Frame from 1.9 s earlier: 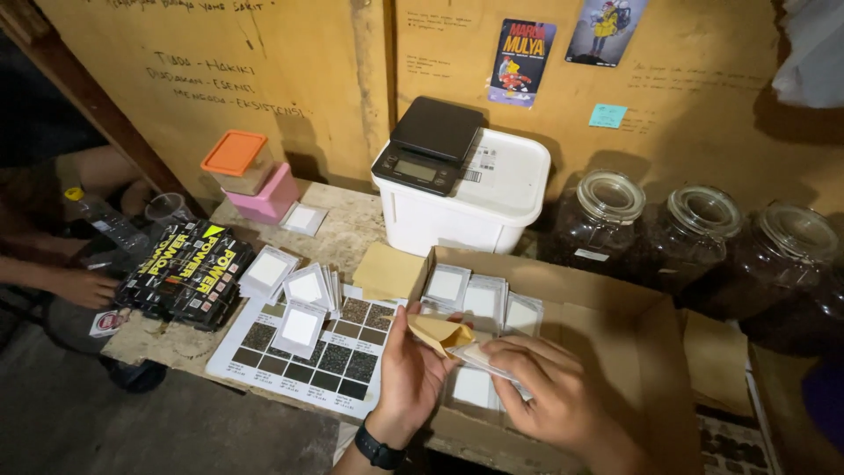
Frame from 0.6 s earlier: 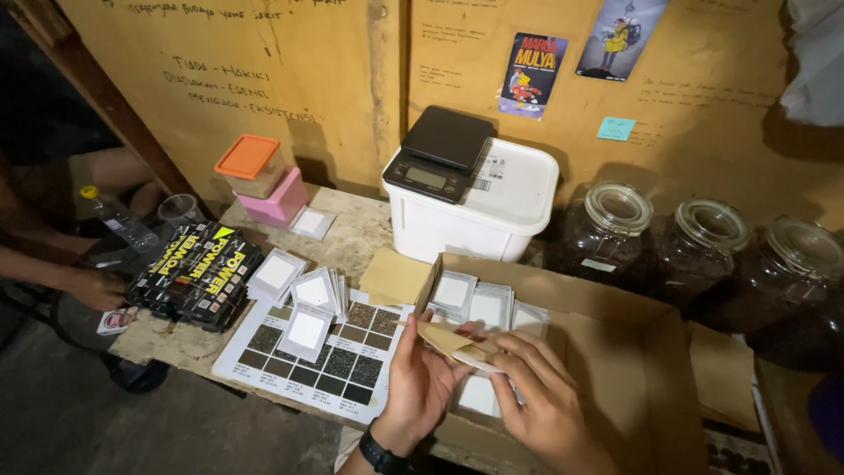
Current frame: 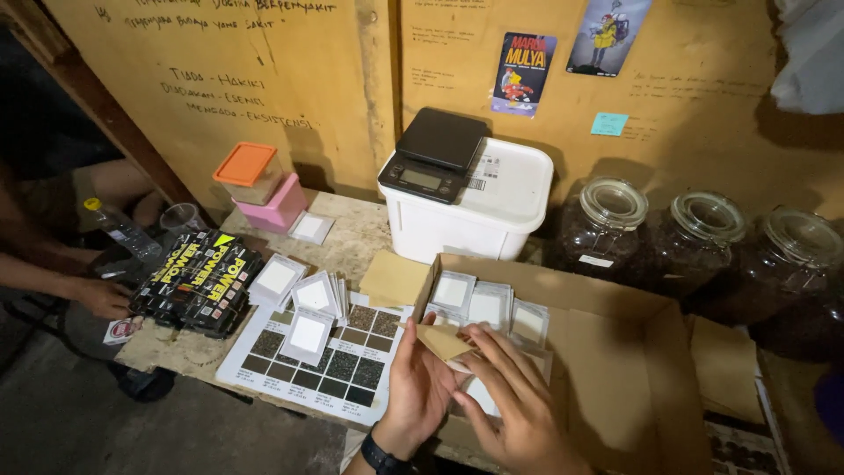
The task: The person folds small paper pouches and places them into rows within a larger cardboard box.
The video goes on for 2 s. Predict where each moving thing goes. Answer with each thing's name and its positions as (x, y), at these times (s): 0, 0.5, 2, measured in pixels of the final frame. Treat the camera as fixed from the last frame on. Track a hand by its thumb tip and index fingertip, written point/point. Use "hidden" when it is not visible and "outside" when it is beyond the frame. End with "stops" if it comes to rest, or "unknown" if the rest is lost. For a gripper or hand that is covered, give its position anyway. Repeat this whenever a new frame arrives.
brown paper pouch: (444, 342) (449, 344) (507, 359)
left hand: (409, 320)/(437, 319) (417, 321)/(442, 320) (515, 388)/(518, 362)
right hand: (460, 391)/(461, 356) (472, 391)/(476, 359) (509, 374)/(514, 354)

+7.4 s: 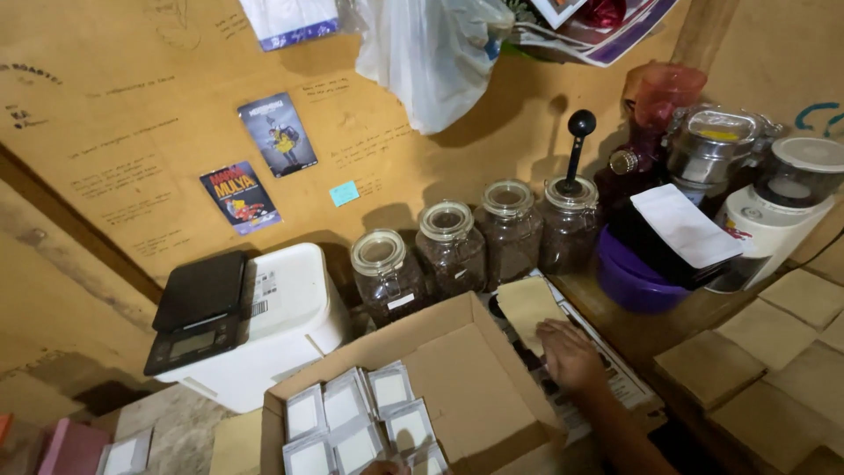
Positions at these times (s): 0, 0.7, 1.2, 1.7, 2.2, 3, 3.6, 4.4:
brown paper pouch: (530, 310) (520, 353) (373, 428) (335, 445) (337, 451) outside (348, 461) (354, 452)
left hand: (403, 457)/(396, 462) outside (349, 452)/outside (355, 471)/outside (359, 474)/outside outside (337, 464)/(327, 446) (337, 461)/(303, 420)
right hand: (547, 342)/(537, 334) (546, 339)/(552, 359) (422, 416)/(429, 377) outside/(365, 457) outside/(364, 463) outside (374, 461)/(364, 464) outside

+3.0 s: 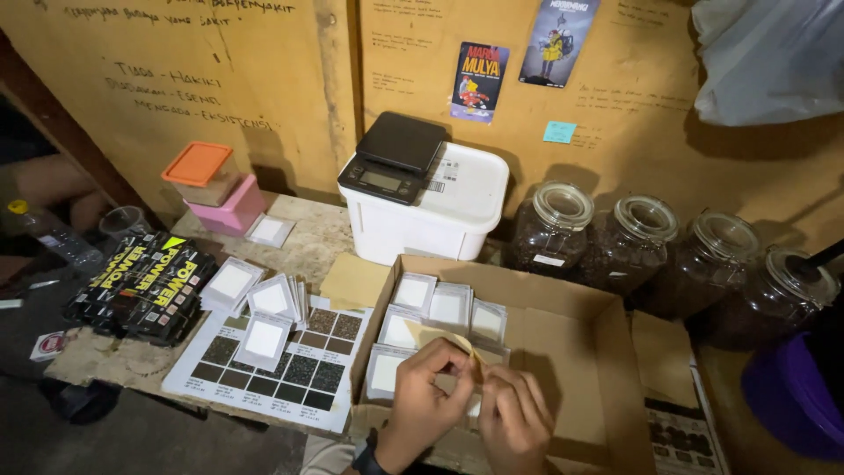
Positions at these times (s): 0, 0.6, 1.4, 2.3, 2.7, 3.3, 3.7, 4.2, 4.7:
brown paper pouch: (455, 350) (477, 354) (469, 350) (436, 342) (434, 343) (435, 343) (436, 333) stops
white drip coffee filter bag: (489, 362) (489, 362) (489, 362) (489, 362) (490, 365) (499, 352) (517, 326) (476, 350) (470, 347)
left hand: (470, 362)/(468, 375) (470, 350)/(464, 331) (473, 348)/(452, 298) (406, 315)/(426, 316) (403, 316)/(426, 318) (404, 317)/(416, 315) (403, 317)/(402, 316) (411, 315)/(401, 306) (417, 319)/(400, 304)
right hand: (488, 374)/(488, 388) (497, 369)/(489, 366) (471, 397)/(470, 385) (504, 360)/(500, 346) (492, 374)/(503, 334) (503, 348)/(502, 334) (520, 324)/(531, 305) (483, 353)/(480, 350) (480, 358)/(474, 346)

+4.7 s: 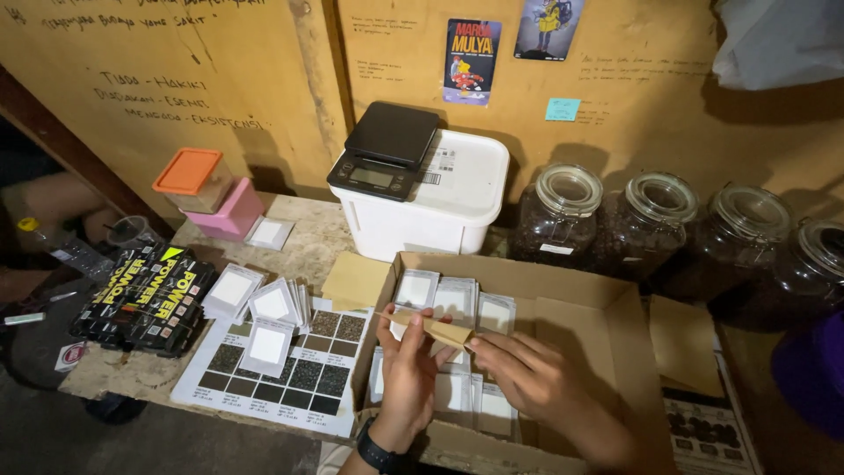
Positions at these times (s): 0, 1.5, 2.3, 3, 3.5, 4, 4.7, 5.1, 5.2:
brown paper pouch: (439, 330) (446, 333) (456, 340) (499, 327) (480, 352) (476, 351) (488, 371) (488, 380) (492, 378)
left hand: (414, 319)/(398, 303) (414, 317)/(406, 301) (432, 322)/(440, 306) (486, 362)/(483, 337) (495, 380)/(490, 356) (498, 389)/(495, 361) (496, 378)/(498, 361) (475, 346)/(488, 360) (477, 346)/(488, 360)
right hand: (481, 358)/(474, 346) (477, 361)/(481, 348) (466, 386)/(460, 357) (521, 328)/(543, 287) (490, 359)/(482, 340) (486, 367)/(497, 381) (493, 358)/(485, 366) (498, 347)/(536, 378) (502, 351)/(541, 380)

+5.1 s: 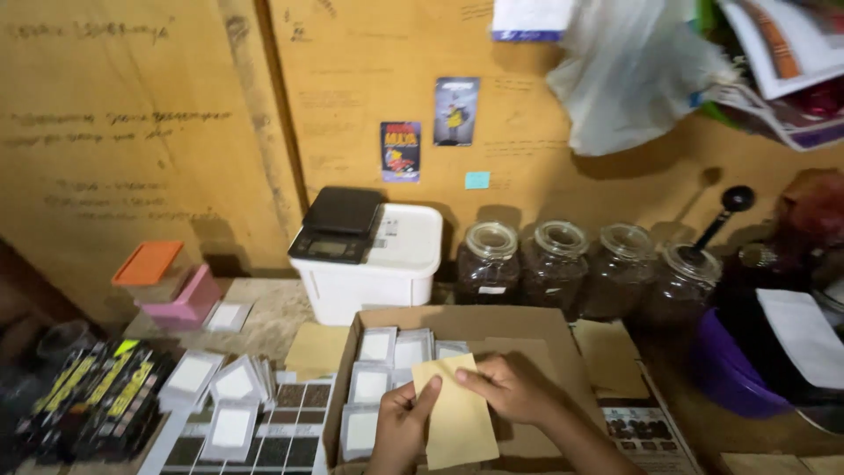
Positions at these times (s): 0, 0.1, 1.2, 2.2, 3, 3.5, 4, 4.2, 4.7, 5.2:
brown paper pouch: (454, 410) (456, 408) outside outside outside outside outside outside outside hidden
brown paper pouch: (611, 358) (611, 358) (611, 358) (611, 358) (611, 358) (614, 345) (628, 366) (645, 345) (546, 376) (462, 389)
left hand: (438, 380)/(451, 392) (440, 380)/(451, 393) outside outside outside (662, 387)/(635, 376) (627, 366)/(618, 362) (637, 337)/(633, 341) (528, 366)/(532, 356) (435, 393)/(429, 380)
right hand: (457, 376)/(492, 398) (460, 377)/(496, 398) outside outside outside outside outside outside outside (485, 409)/(484, 388)

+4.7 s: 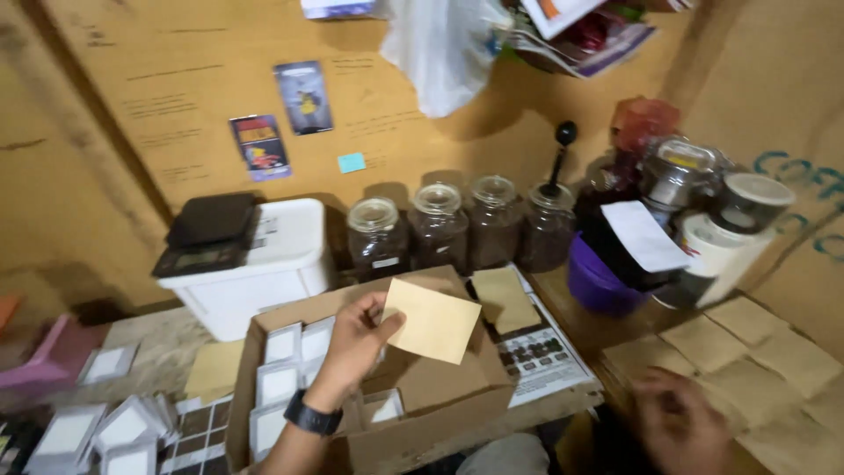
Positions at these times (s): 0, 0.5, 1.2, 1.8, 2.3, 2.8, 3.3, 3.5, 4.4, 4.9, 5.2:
brown paper pouch: (430, 321) (359, 355) (343, 355) (348, 359) (338, 359) (338, 359) (351, 359) (342, 368) (314, 371) (313, 376) (319, 376)
left hand: (403, 314)/(406, 304) (325, 364)/(317, 354) (366, 372)/(354, 375) (359, 378)/(360, 379) (353, 373)/(351, 379) (345, 357)/(342, 377) (292, 346)/(316, 338) (283, 350)/(309, 334) (314, 370)/(312, 340) (305, 365)/(289, 325) (302, 361)/(293, 323)
right hand: (643, 388)/(641, 384) (374, 364)/(375, 347) (350, 396)/(344, 354) (369, 383)/(359, 361) (371, 376)/(359, 374) (369, 366)/(363, 362) (379, 382)/(371, 379) (371, 391)/(360, 392) (340, 421)/(329, 398) (338, 423)/(339, 412) (338, 421)/(345, 414)

